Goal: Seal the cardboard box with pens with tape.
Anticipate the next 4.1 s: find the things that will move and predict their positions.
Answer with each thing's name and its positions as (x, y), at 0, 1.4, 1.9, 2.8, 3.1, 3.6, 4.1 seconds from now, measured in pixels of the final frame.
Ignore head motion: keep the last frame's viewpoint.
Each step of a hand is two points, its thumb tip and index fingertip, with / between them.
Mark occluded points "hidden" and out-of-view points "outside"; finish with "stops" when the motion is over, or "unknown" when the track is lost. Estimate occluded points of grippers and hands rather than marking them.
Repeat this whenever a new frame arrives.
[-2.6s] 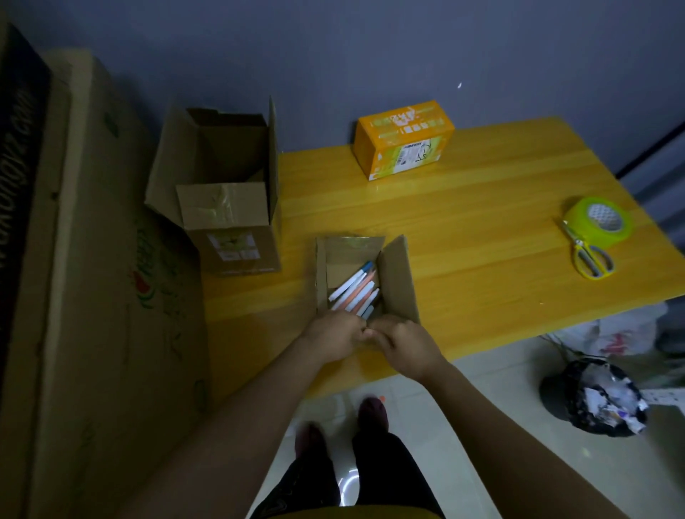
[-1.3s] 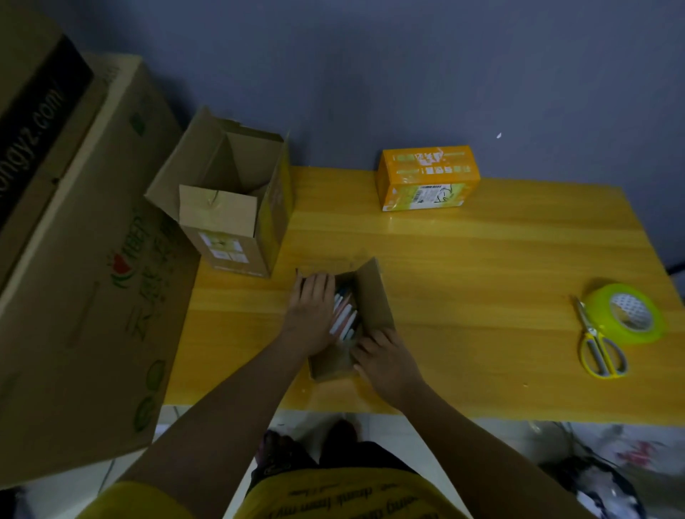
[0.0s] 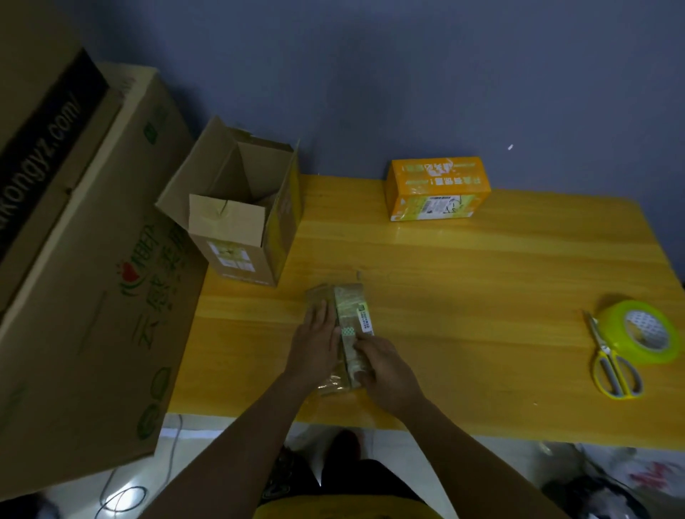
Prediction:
yellow-green roll of packing tape: (640, 332) (640, 332) (640, 332) (646, 316) (645, 314) (655, 314) (641, 315)
yellow-handled scissors: (611, 364) (611, 364) (611, 364) (634, 367) (647, 370) (667, 386) (669, 397)
left hand: (340, 325)/(330, 299) (517, 330)/(516, 304) (619, 348)/(603, 324) (644, 333)/(631, 329) (644, 331)/(632, 328) (647, 327)/(625, 306) (617, 330)/(599, 333)
right hand: (357, 368)/(353, 337) (566, 374)/(559, 361) (637, 367)/(637, 371) (636, 380)/(651, 374) (650, 378)/(660, 375) (661, 403)/outside (669, 419)/(684, 400)

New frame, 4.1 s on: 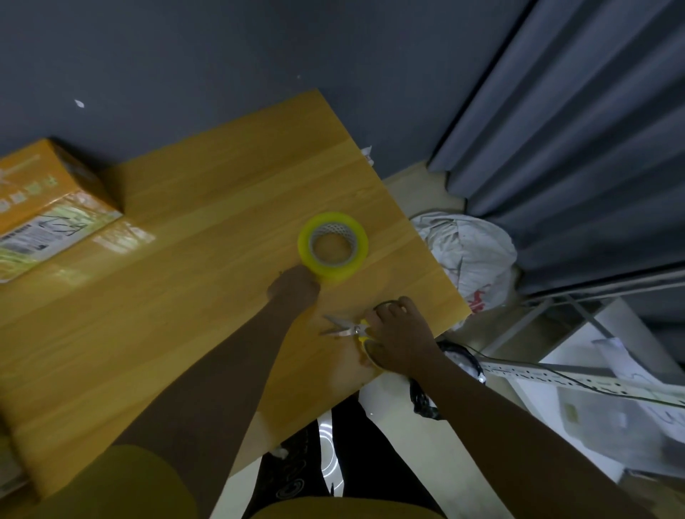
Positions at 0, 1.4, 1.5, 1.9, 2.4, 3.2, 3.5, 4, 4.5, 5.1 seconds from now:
small cardboard box with pens: (9, 462) (9, 462) (9, 462) (9, 462) (9, 462) (9, 462) (9, 462) outside (43, 454) outside
yellow-green roll of packing tape: (333, 245) (84, 360) (4, 424) outside outside outside outside outside outside outside
yellow-handled scissors: (363, 332) (349, 329) stops
left hand: (312, 279)/(306, 286) outside/(7, 389) outside outside outside outside outside outside outside outside
right hand: (373, 349)/(381, 322) (44, 416)/(81, 373) outside outside outside outside outside outside outside outside

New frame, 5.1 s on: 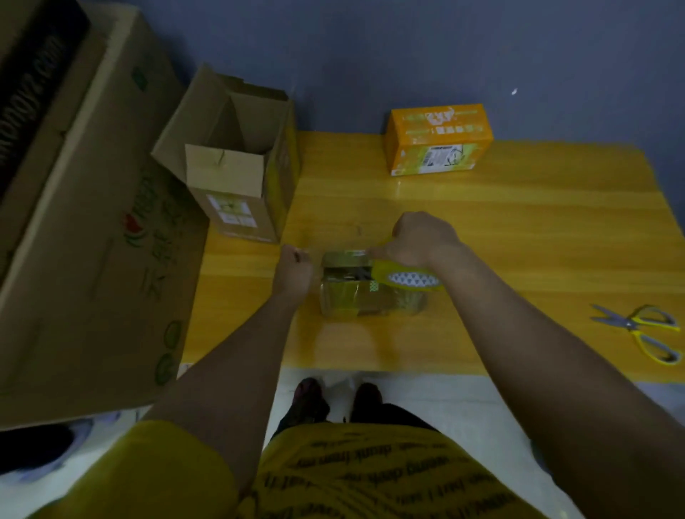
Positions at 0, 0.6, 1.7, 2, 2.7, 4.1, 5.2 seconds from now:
yellow-green roll of packing tape: (407, 275) (400, 284) (406, 289) (404, 286) (402, 282) (459, 293) (453, 300)
left hand: (301, 249)/(299, 251) (295, 262)/(295, 270) (317, 276)/(317, 284) (318, 287)/(307, 280) (363, 293)/(336, 245) (362, 295)/(339, 246) (407, 270)/(394, 249)
right hand: (366, 252)/(402, 254) (361, 258)/(395, 262) (358, 255)/(395, 258) (359, 255)/(395, 255) (360, 248)/(395, 255) (423, 270)/(464, 280) (428, 272)/(449, 273)

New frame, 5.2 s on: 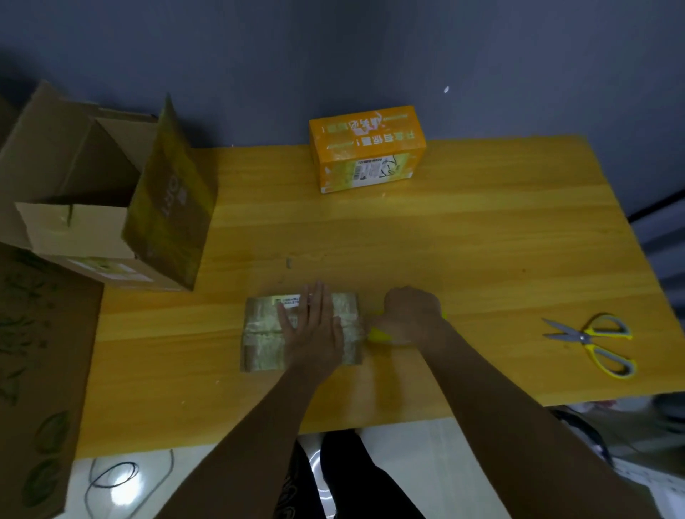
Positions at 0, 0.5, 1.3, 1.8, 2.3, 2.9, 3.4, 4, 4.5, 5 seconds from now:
small cardboard box with pens: (301, 332) (288, 328) (285, 325) (285, 325) (285, 325) (303, 320) (302, 317) (302, 315) (298, 317) (293, 317)
yellow-green roll of packing tape: (398, 332) (444, 334) (453, 331) (481, 337) (469, 335) (438, 332) stops
yellow-handled scissors: (594, 340) (594, 340) (594, 340) (586, 332) (515, 289) (456, 371) (395, 386) (412, 388) (393, 360) (399, 376)
left hand: (336, 316)/(323, 288) (336, 313)/(318, 283) (436, 314)/(433, 298) (475, 307)/(464, 301) (458, 313)/(446, 295) (379, 316)/(388, 301) (363, 327)/(378, 301) (364, 344)/(368, 302) (352, 342)/(366, 306) (347, 339)/(359, 301)
right hand: (360, 315)/(388, 309) (394, 313)/(424, 314) (533, 335)/(532, 316) (599, 336)/(602, 321) (518, 289)/(526, 303) (435, 367)/(453, 393) (377, 363)/(384, 401) (393, 372)/(404, 402) (377, 341)/(381, 379) (377, 356)/(387, 392)

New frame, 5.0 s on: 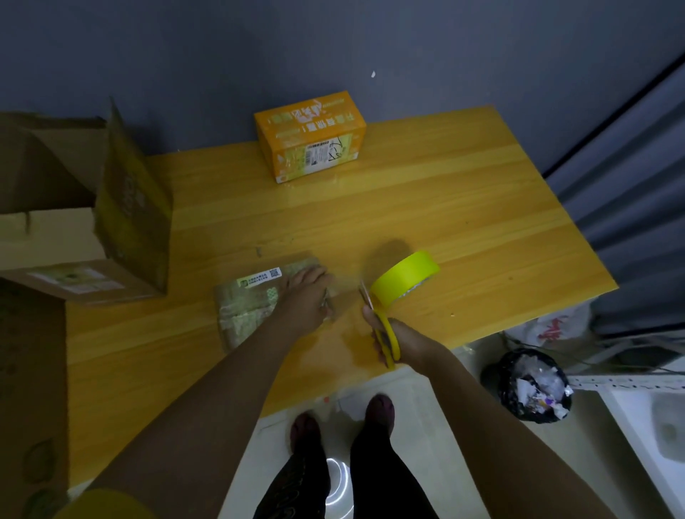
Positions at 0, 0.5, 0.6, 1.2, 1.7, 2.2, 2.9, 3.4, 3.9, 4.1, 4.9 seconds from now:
small cardboard box with pens: (272, 303) (272, 305) (270, 308) (266, 320) (283, 310) (276, 307) (266, 316) (249, 330) stops
yellow-green roll of packing tape: (405, 278) (405, 278) (405, 278) (405, 278) (405, 278) (382, 294) stops
yellow-handled scissors: (381, 325) (376, 228) (371, 215) (342, 225) (354, 231) stops
left hand: (328, 304)/(332, 268) (332, 289)/(335, 261) (327, 280)/(331, 253) (305, 264)/(288, 248) (281, 287)/(254, 263) (275, 289)/(261, 263) (264, 301)/(254, 273) (242, 313)/(233, 287) (244, 315)/(235, 287) stops
right hand: (359, 308)/(373, 338) (373, 228)/(390, 238) (370, 214)/(387, 214) (344, 225)/(337, 222) (345, 260)/(340, 264) (345, 286)/(366, 273) (345, 301)/(345, 288) (302, 311)/(306, 316) (313, 314)/(321, 309) (304, 315)/(305, 308) (275, 304)/(289, 291)

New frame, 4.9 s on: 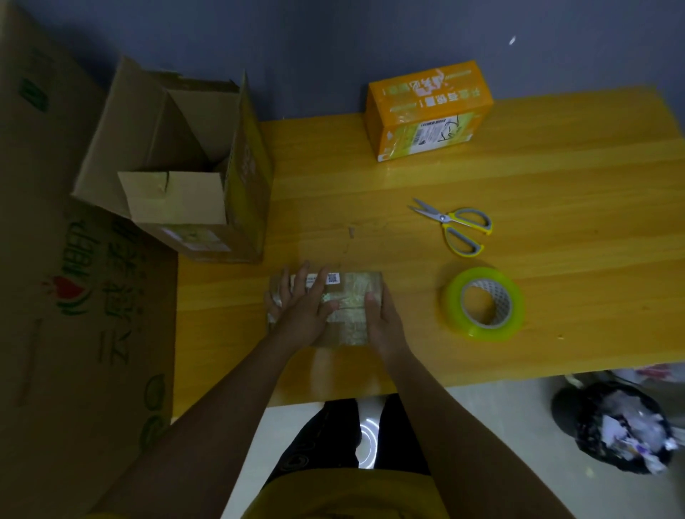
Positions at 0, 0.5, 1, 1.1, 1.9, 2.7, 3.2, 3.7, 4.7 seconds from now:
small cardboard box with pens: (326, 309) (339, 308) (366, 298) (362, 300) (358, 299) (357, 298) (360, 294) (356, 299) (359, 301)
left hand: (339, 298)/(328, 265) (319, 302)/(282, 286) (323, 284)/(309, 273) (314, 286)/(305, 278) (322, 289)/(323, 258) (342, 289)/(324, 262) (365, 303)/(356, 271) (341, 294)/(296, 269) (337, 296)/(311, 292)
right hand: (368, 292)/(380, 279) (378, 287)/(380, 284) (380, 289)/(412, 272) (388, 286)/(406, 271) (390, 304)/(395, 273) (399, 299)/(405, 268) (376, 302)/(377, 274) (368, 307)/(364, 283) (398, 287)/(393, 287)

